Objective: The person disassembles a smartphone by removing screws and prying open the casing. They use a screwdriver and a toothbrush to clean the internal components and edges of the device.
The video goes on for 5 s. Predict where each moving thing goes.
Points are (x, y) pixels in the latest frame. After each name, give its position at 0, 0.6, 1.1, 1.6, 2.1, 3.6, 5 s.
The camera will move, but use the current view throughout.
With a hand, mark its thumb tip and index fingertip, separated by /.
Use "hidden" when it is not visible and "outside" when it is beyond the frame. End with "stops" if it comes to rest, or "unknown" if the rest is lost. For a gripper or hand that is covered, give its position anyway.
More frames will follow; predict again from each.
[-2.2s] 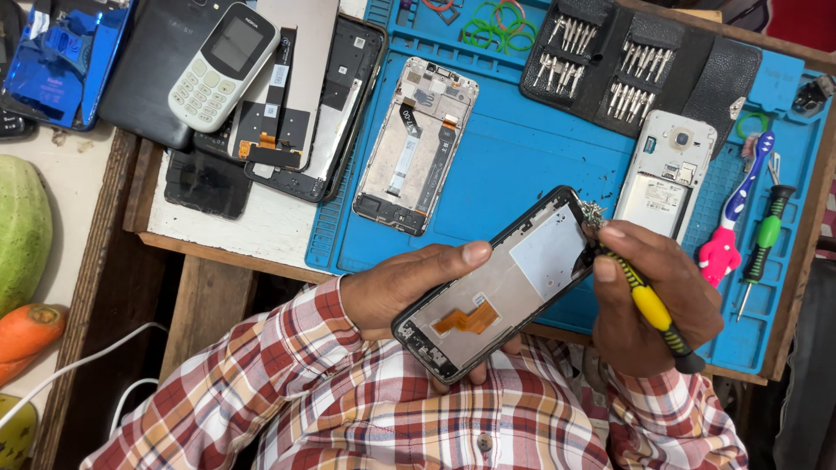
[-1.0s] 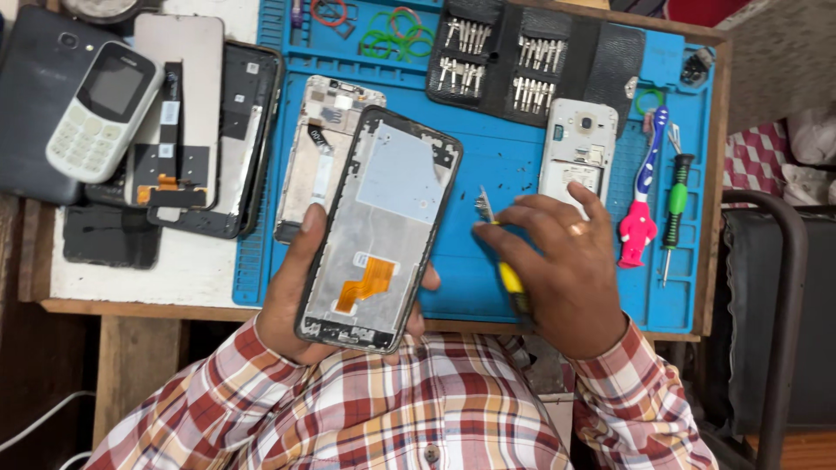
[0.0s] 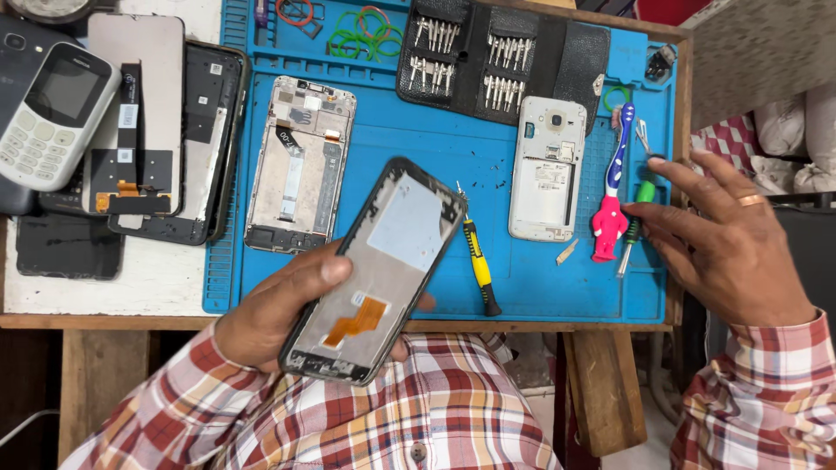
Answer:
black phone frame with orange ribbon cable: (375, 270) (344, 263) (348, 267) (354, 268) (354, 265) stops
green and black screwdriver: (640, 209) (517, 289) (510, 285) (495, 292) (495, 291) (482, 277) (509, 291)
left hand: (338, 255)/(409, 260) (346, 279)/(333, 187) (385, 310)/(340, 209) (390, 301)/(346, 216) (394, 298)/(341, 210) (394, 298)/(344, 215) (399, 294)/(348, 211)
right hand: (655, 236)/(636, 209) (507, 293)/(501, 258) (495, 279)/(489, 251) (485, 287)/(475, 256) (488, 288)/(479, 257) (467, 263)/(459, 238) (493, 282)/(490, 257)

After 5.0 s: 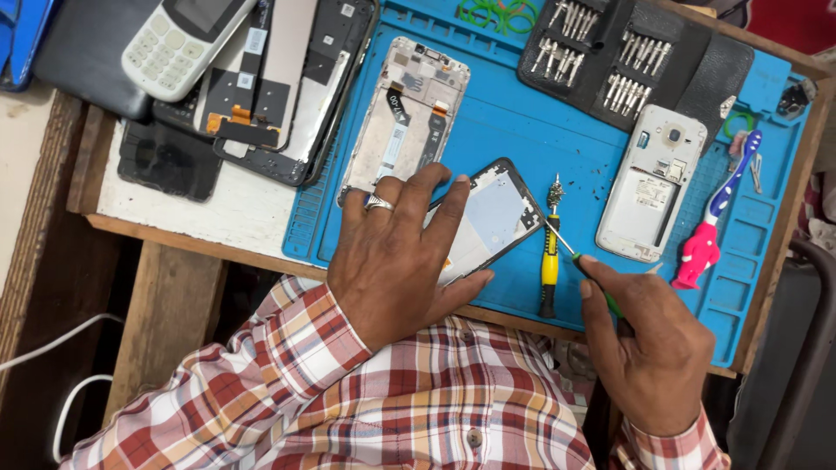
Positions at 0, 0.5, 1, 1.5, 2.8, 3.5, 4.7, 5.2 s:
black phone frame with orange ribbon cable: (455, 239) (463, 242) (464, 242) (464, 241) (463, 242) (461, 242) (462, 244) (457, 256)
yellow and black screwdriver: (551, 252) (592, 235) (569, 232) stops
green and black screwdriver: (610, 299) (641, 301) (603, 306) (602, 298) (592, 271) (614, 284) (595, 277) (573, 283)
left hand: (485, 277)/(458, 181) (486, 284)/(476, 189) (487, 278)/(481, 197) (489, 280)/(481, 200) (491, 281)/(482, 202) (488, 281)/(482, 204) (488, 285)/(479, 207) (482, 297)/(483, 225)
right hand: (587, 285)/(591, 260) (611, 276)/(631, 260) (588, 293)/(590, 259) (583, 290)/(583, 255) (573, 264)/(566, 223) (594, 285)/(579, 244) (575, 269)/(566, 227) (559, 288)/(558, 237)

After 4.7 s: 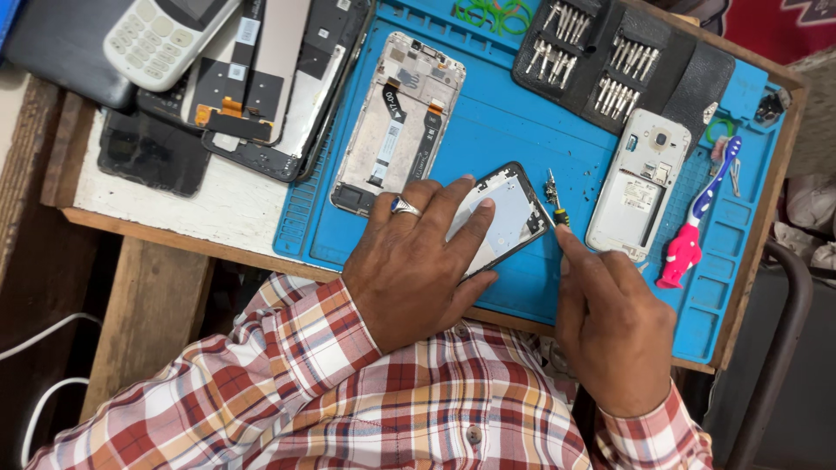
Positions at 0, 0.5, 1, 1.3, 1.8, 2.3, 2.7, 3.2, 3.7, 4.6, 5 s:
green and black screwdriver: (592, 274) (568, 281) (581, 274) (589, 267) (573, 241) (566, 237) (566, 234) (607, 213) (636, 217) (697, 271) (645, 266)
left hand: (488, 283)/(480, 206) (483, 295)/(483, 224) (490, 285)/(508, 210) (490, 280)/(512, 188) (487, 278)/(503, 157) (488, 275)/(507, 163) (490, 273)/(505, 159) (490, 280)/(498, 160) (491, 285)/(509, 174) (536, 215)/(558, 147) (485, 287)/(482, 196)
right hand: (572, 267)/(563, 226) (554, 287)/(554, 237) (571, 272)/(569, 229) (582, 266)/(577, 223) (560, 242)/(554, 199) (554, 240)/(547, 194) (556, 232)/(548, 193) (569, 214)/(578, 182) (635, 208)/(630, 176) (698, 269)/(694, 209) (607, 248)/(592, 229)

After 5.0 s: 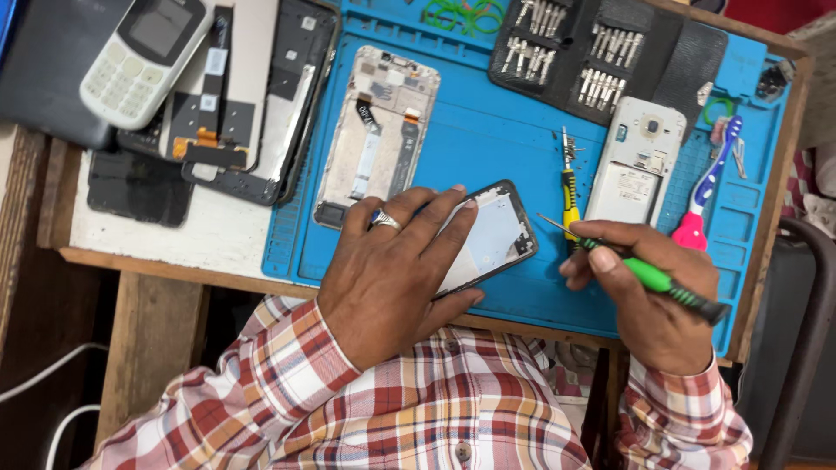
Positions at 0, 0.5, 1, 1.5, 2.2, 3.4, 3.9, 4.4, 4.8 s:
green and black screwdriver: (643, 273) (628, 281) (624, 279) (634, 298) (619, 281) (618, 291) (628, 308) (630, 289) (597, 282)
left hand: (477, 300)/(467, 208) (474, 295)/(464, 207) (475, 296)/(464, 208) (474, 294)/(463, 208) (473, 294)/(463, 207) (475, 295)/(465, 207) (474, 292)/(465, 207) (480, 311)/(462, 212) (420, 346)/(421, 247)
right hand: (602, 255)/(587, 235) (590, 244)/(572, 232) (586, 240)/(568, 231) (594, 254)/(574, 253) (582, 242)/(567, 233) (580, 250)/(575, 254) (587, 268)/(578, 270) (577, 255)/(578, 250) (546, 268)/(550, 237)

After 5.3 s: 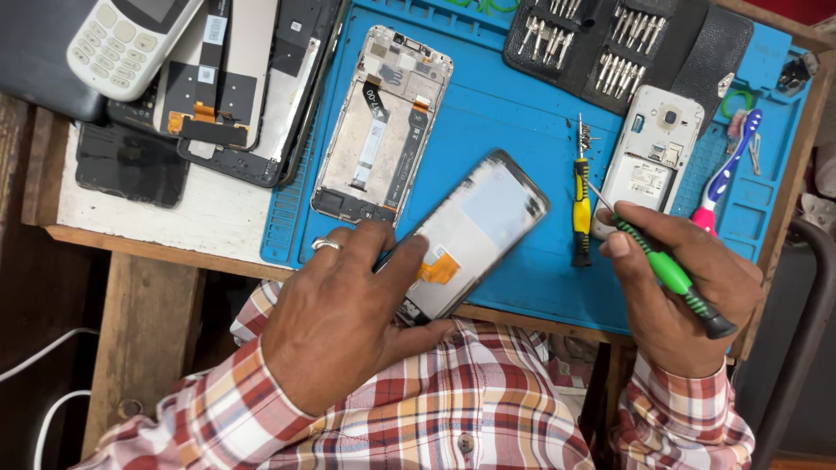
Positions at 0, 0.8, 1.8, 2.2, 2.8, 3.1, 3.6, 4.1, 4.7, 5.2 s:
black phone frame with orange ribbon cable: (466, 240) (460, 230) (462, 218) stops
green and black screwdriver: (664, 268) (602, 261) (575, 226) (574, 230) (573, 232) (571, 231) (586, 219) (594, 213) (595, 222) (597, 221)
left hand: (448, 333)/(416, 245) (436, 349)/(469, 276) (481, 340)/(496, 239) stops
right hand: (614, 231)/(629, 205) (564, 230)/(573, 208) (538, 200)/(544, 173) (540, 204)/(545, 183) (541, 206)/(545, 184) (541, 206)/(543, 177) (549, 191)/(551, 168) (553, 188)/(558, 169) (554, 195)/(559, 179) (555, 192)/(561, 176)

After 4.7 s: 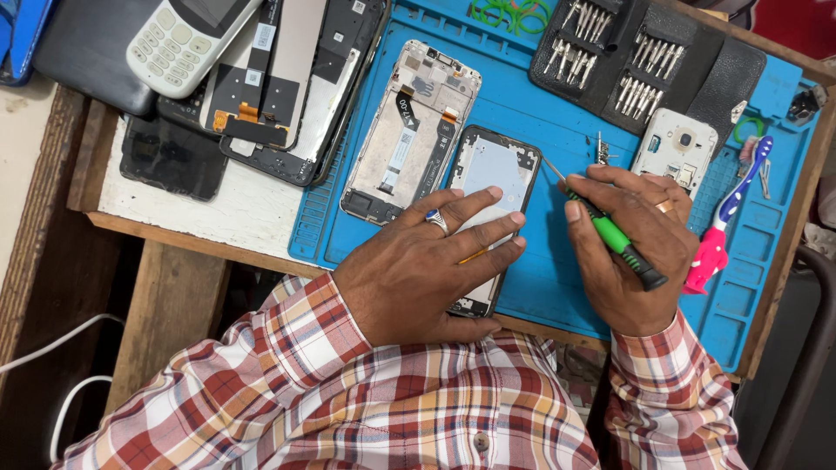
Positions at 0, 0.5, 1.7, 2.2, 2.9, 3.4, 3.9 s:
green and black screwdriver: (607, 232) (610, 231) (613, 213) (573, 227) (580, 218) (576, 213) (593, 210)
right hand: (569, 206)/(575, 191) (571, 203)/(577, 188) (574, 186)/(575, 175) (540, 202)/(533, 181) (540, 196)/(543, 172) (533, 197)/(536, 168) (550, 187)/(555, 167)

